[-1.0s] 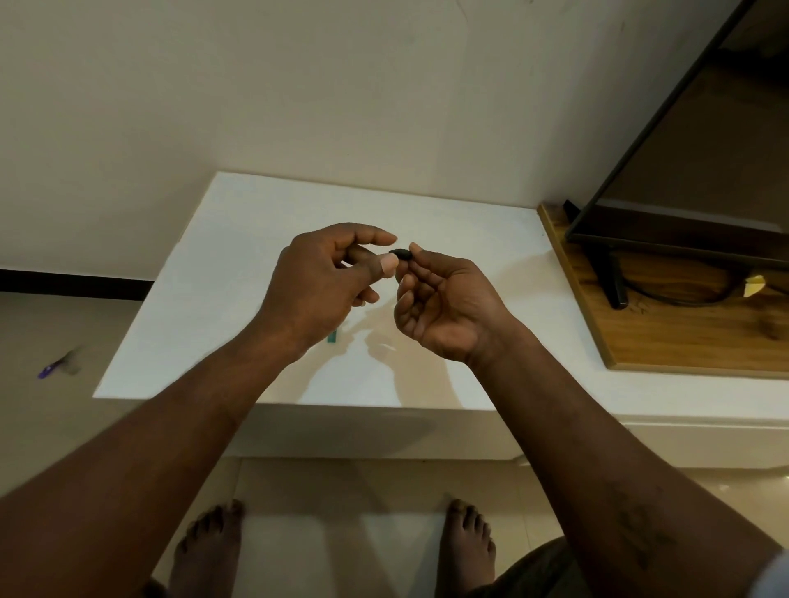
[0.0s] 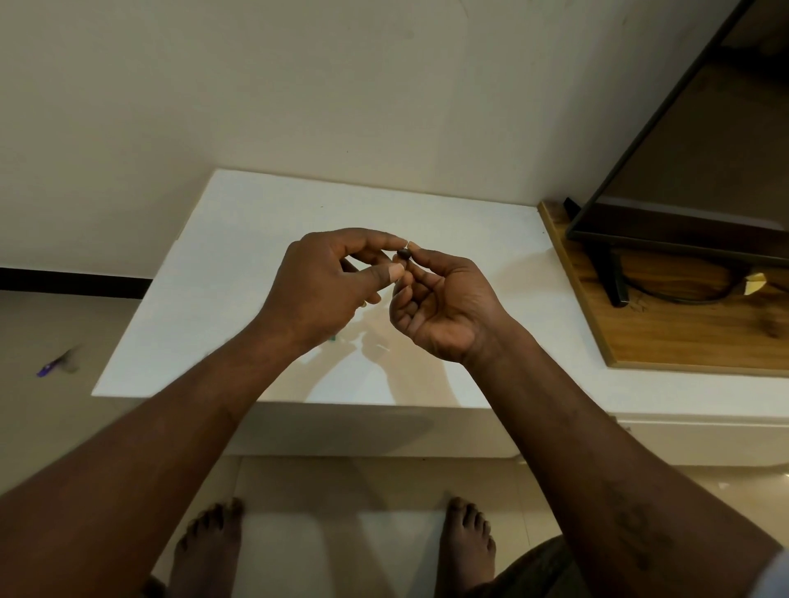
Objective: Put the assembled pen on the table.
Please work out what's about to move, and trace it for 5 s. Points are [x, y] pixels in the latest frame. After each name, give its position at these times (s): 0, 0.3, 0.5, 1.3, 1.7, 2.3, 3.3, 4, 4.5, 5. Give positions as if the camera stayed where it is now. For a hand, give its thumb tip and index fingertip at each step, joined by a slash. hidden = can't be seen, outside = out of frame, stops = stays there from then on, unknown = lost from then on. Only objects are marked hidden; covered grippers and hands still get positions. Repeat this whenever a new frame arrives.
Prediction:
black pen: [404, 254] [405, 256] [415, 252] [418, 277] [404, 305] [395, 306] stops
small teal lead case: [333, 335] [333, 335] [333, 335] [332, 312] [341, 310] [352, 309] [358, 305] stops
left hand: [395, 264]/[400, 233] [378, 262]/[373, 216] [349, 274]/[346, 241] [336, 337]/[329, 277] [347, 333]/[341, 275] [355, 327]/[351, 280] [364, 321]/[363, 278] [363, 321]/[359, 269] [363, 331]/[339, 277] [333, 393]/[317, 351]
right hand: [400, 255]/[390, 264] [402, 255]/[393, 264] [410, 255]/[403, 266] [416, 285]/[422, 291] [410, 313]/[413, 321] [404, 314]/[405, 318] [398, 310]/[405, 311] [387, 297]/[406, 310] [426, 301]/[429, 299] [430, 378]/[430, 360]

